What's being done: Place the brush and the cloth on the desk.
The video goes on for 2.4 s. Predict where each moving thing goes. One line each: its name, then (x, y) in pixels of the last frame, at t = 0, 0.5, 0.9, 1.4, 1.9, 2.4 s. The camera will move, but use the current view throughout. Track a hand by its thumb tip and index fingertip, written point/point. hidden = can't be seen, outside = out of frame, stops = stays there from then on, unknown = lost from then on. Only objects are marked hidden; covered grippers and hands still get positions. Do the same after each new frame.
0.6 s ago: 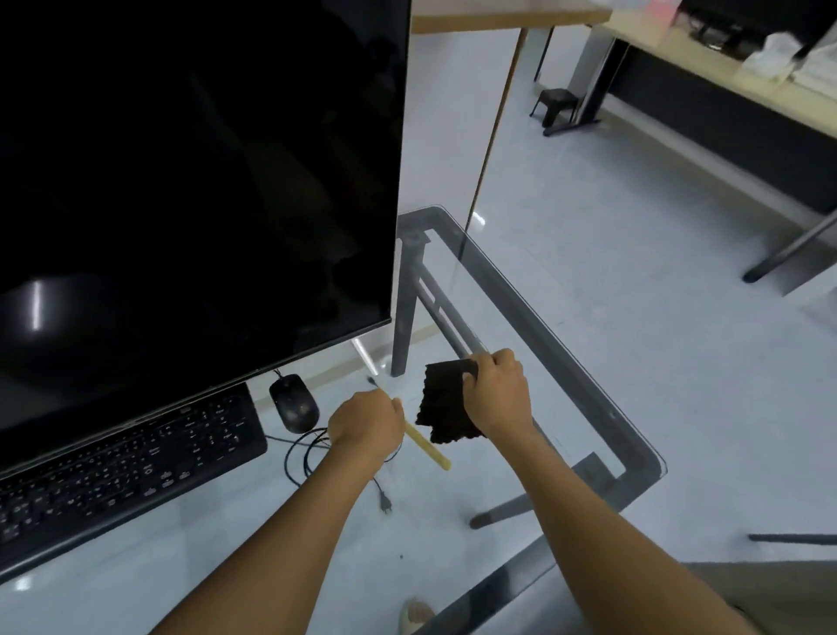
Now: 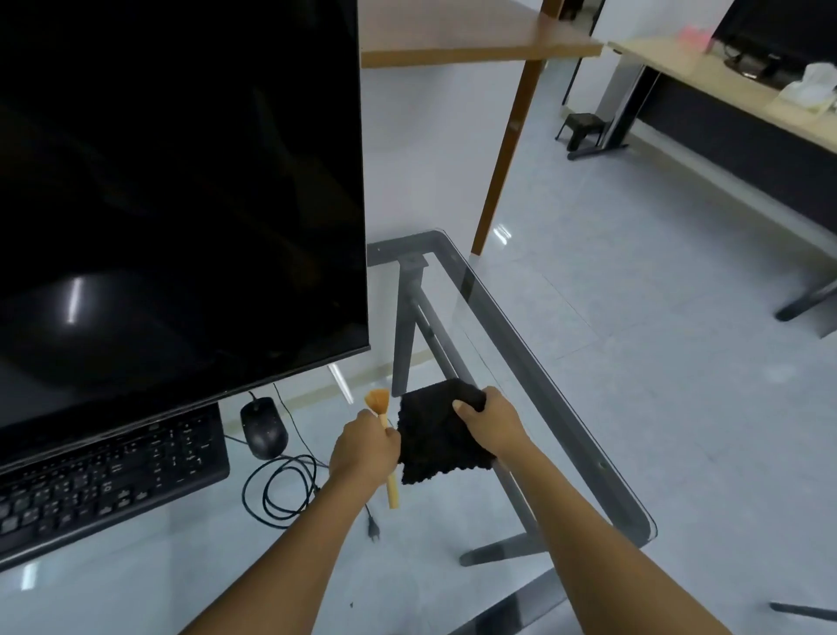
small wooden-handled brush: (386, 449) (470, 269) outside outside (333, 22) (336, 25)
black cloth: (442, 429) (534, 227) outside outside (411, 17) (412, 22)
left hand: (387, 426)/(380, 434) (481, 227)/(468, 264) outside outside/(309, 9) outside/(323, 33) outside/(325, 25)
right hand: (457, 399)/(474, 401) (537, 158)/(547, 153) outside outside outside outside

